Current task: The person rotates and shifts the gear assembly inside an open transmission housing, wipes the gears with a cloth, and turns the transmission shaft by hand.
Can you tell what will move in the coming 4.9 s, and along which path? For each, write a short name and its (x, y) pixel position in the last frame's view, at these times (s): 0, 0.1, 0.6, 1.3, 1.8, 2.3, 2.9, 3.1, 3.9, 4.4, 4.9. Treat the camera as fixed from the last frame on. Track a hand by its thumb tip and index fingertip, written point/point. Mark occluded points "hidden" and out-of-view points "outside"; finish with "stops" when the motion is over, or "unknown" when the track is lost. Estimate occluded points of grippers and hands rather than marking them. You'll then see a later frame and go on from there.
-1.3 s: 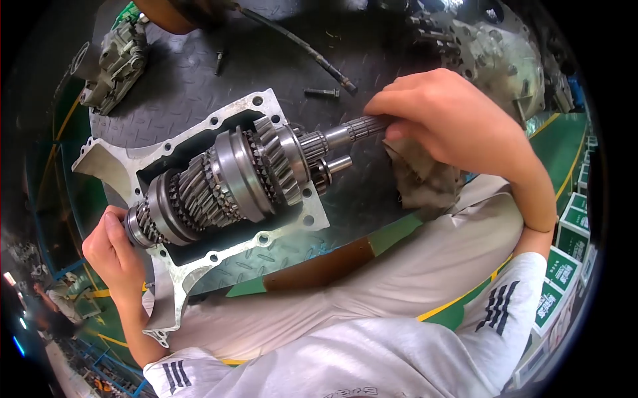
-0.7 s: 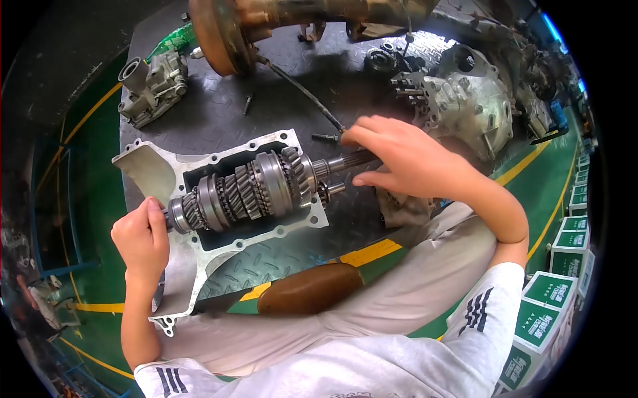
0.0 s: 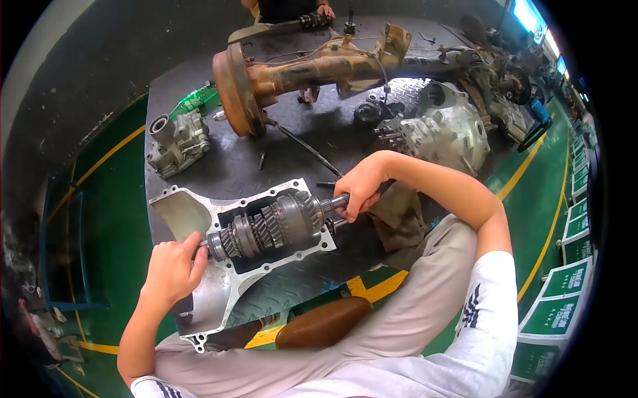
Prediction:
left hand: (204, 250)/(193, 253) (204, 250)/(192, 251) (208, 273)/(204, 257) (195, 257)/(195, 242) (205, 267)/(203, 249) (206, 261)/(202, 244) (200, 251)/(198, 241) (200, 253)/(197, 244) stops
right hand: (352, 222)/(357, 217) (352, 222)/(362, 213) (353, 219)/(368, 209) (349, 211)/(355, 206) (342, 203)/(340, 191) (357, 219)/(369, 204) (352, 220)/(368, 208) (350, 219)/(365, 212) (349, 204)/(348, 196) (358, 198)/(355, 177) (366, 205)/(363, 182)

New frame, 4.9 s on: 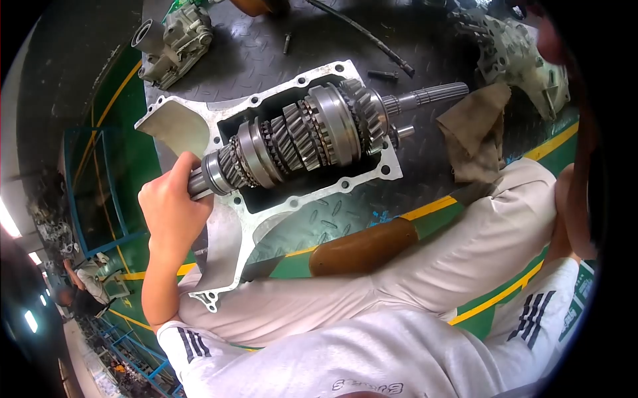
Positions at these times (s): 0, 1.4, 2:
right hand: (472, 122)/(473, 78) (472, 98)/(460, 52) (467, 99)/(453, 52)

